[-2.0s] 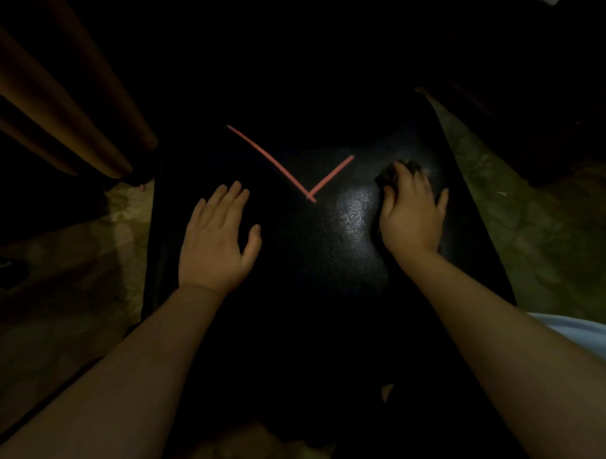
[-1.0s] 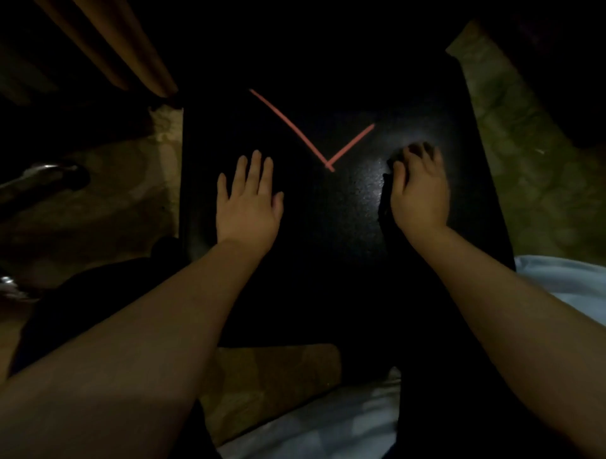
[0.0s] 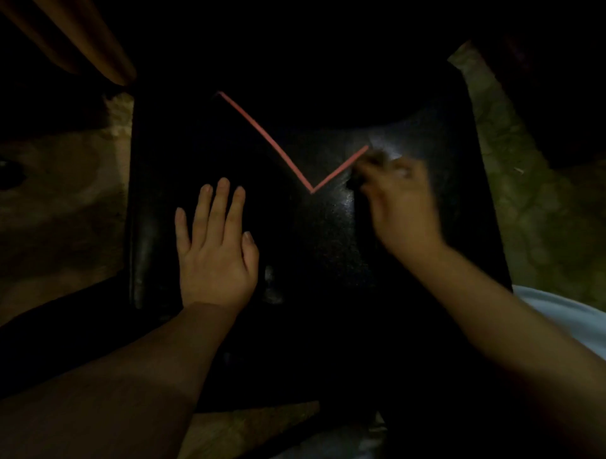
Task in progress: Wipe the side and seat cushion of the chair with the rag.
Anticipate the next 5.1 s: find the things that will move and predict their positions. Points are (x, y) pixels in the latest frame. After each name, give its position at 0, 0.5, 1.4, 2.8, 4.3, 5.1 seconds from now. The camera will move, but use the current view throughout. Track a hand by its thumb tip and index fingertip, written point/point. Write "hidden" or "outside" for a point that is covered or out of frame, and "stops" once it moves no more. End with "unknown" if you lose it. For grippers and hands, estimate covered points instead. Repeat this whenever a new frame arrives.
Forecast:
dark olive rag: (369, 168) (351, 165) (288, 186) (312, 97) (189, 112) (330, 79)
right hand: (369, 189)/(360, 168) (359, 188)/(344, 166) (309, 211)/(287, 185) (324, 128)/(304, 100) (208, 128)/(186, 115) (337, 103)/(329, 81)

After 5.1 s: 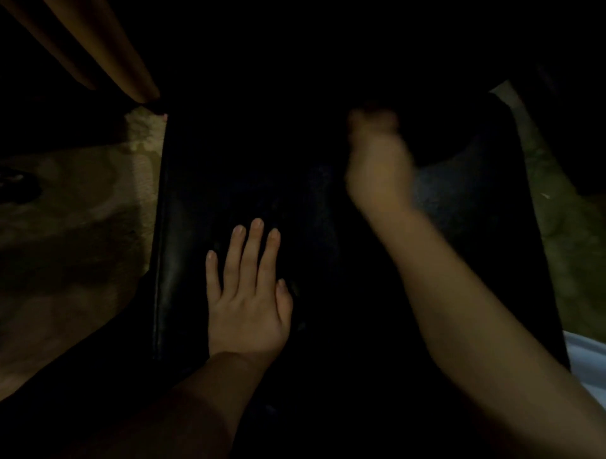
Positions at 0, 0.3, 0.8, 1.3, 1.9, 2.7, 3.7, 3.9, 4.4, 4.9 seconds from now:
dark olive rag: (371, 114) (447, 116) (366, 145) (173, 291) (280, 219) (434, 223) (513, 287) (497, 271) (474, 138) (475, 332)
black leather swivel chair: (346, 265) (346, 265) (346, 265) (346, 265) (346, 265) (347, 248) (401, 222) (381, 216) stops
left hand: (276, 277)/(266, 229) (275, 276)/(267, 228) (280, 275)/(270, 229) (119, 246)/(135, 233) (206, 264)/(181, 218) (213, 183)/(215, 150) (295, 263)/(284, 214) (289, 254)/(288, 207) (283, 254)/(286, 207) (256, 271)/(255, 230)
right hand: (378, 139)/(368, 113) (430, 147)/(429, 110) (353, 168)/(352, 143) (188, 332)/(169, 313) (290, 248)/(272, 216) (413, 245)/(427, 218) (507, 296)/(524, 270) (499, 285)/(512, 259) (477, 150)/(489, 127) (449, 350)/(466, 319)

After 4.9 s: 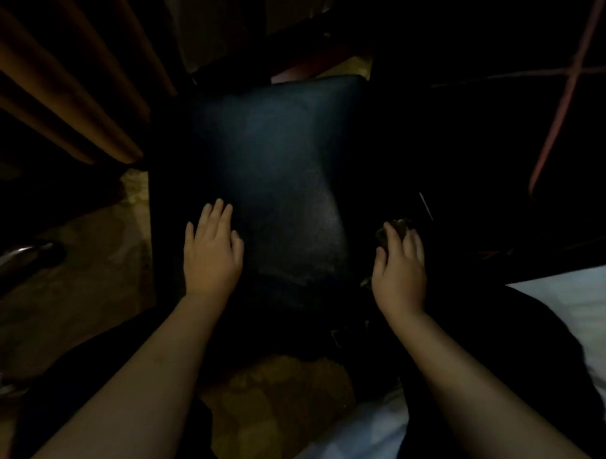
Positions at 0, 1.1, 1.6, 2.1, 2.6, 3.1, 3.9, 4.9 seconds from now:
dark olive rag: (394, 232) (301, 252) (265, 260) (180, 265) (188, 238) (162, 125) (273, 100) (399, 176)
left hand: (234, 231)/(228, 206) (170, 290)/(163, 257) (147, 280)/(147, 254) (157, 263)/(153, 238) (140, 219)/(145, 193) (120, 191)/(124, 166) (195, 160)/(191, 140) (235, 216)/(219, 192)
right hand: (381, 250)/(388, 226) (296, 278)/(302, 253) (266, 288)/(254, 262) (197, 290)/(170, 268) (201, 257)/(187, 247) (172, 143)/(165, 139) (276, 113)/(273, 94) (393, 182)/(408, 168)

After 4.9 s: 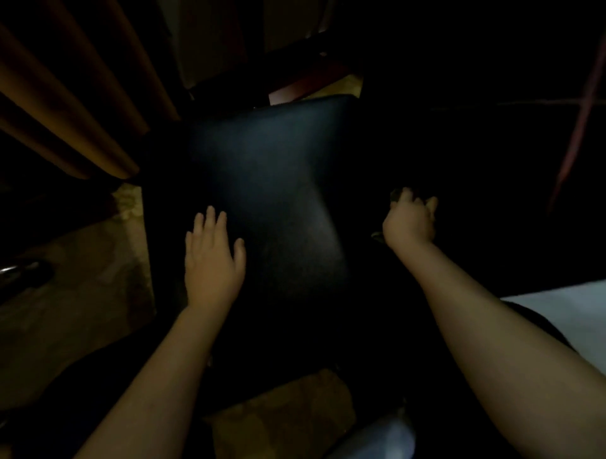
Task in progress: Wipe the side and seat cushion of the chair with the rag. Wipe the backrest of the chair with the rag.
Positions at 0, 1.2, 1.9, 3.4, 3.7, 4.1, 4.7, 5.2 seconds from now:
dark olive rag: (400, 199) (420, 225) hidden hidden hidden (371, 238) (294, 283) (270, 257)
left hand: (236, 239)/(219, 214) (247, 256)/(230, 228) unknown
right hand: (394, 204)/(408, 190) (407, 252)/(418, 198) unknown

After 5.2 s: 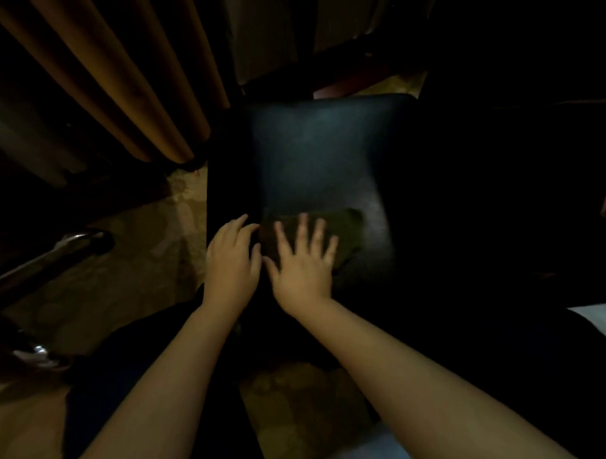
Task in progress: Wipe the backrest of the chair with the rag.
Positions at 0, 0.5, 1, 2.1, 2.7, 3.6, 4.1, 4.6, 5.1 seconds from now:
dark olive rag: (317, 237) (322, 189) (328, 124) (386, 98) (259, 106) (290, 299) (402, 252) (415, 203) outside
black leather swivel chair: (388, 203) (388, 203) (388, 203) (388, 203) (388, 203) (388, 203) (385, 206) (503, 173) (503, 173)
left hand: (257, 244)/(254, 224) (252, 200)/(247, 178) (244, 187)/(231, 157) (234, 186)/(222, 161) (210, 176)/(208, 154) (252, 238)/(247, 218) (289, 268)/(262, 244) (276, 249)/(255, 220) (571, 91)/outside
right hand: (269, 255)/(285, 219) (296, 222)/(303, 193) (296, 131)/(312, 112) (364, 96)/(381, 88) (243, 115)/(249, 109) (291, 375)/(269, 343) (377, 271)/(385, 243) (434, 205)/(429, 202) (594, 70)/outside

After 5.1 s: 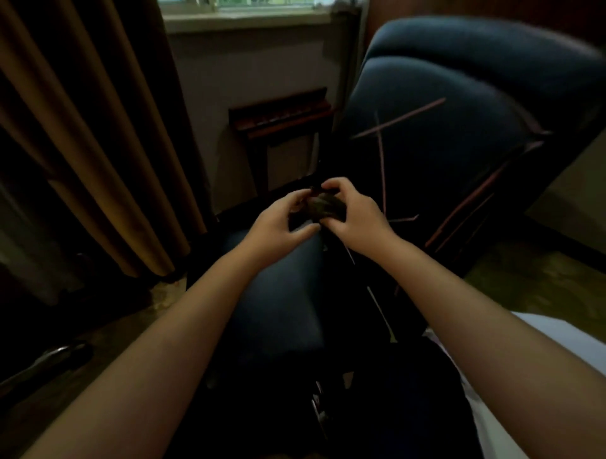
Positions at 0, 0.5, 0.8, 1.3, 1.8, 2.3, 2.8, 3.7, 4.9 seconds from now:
dark olive rag: (324, 206) (336, 168) (385, 146) (406, 149) (410, 154) (381, 121) (399, 58) (414, 62) (465, 97)
black leather swivel chair: (365, 260) (365, 260) (367, 228) (376, 235) (379, 249) (370, 224) (388, 197) (406, 189) (419, 189)
left hand: (315, 227)/(308, 194) (336, 136)/(334, 130) (369, 130)/(369, 118) (399, 118)/(394, 107) (408, 115)/(407, 99) (377, 94)/(375, 79) (405, 47)/(396, 26) (419, 75)/(424, 68) (464, 111)/(473, 88)
right hand: (320, 221)/(321, 187) (460, 81)/(474, 55) (519, 74)/(557, 50) (527, 81)/(574, 33) (532, 99)/(555, 92) (497, 62)/(523, 27) (463, 41)/(474, 17) (472, 38)/(482, 27) (492, 23)/(475, 21)

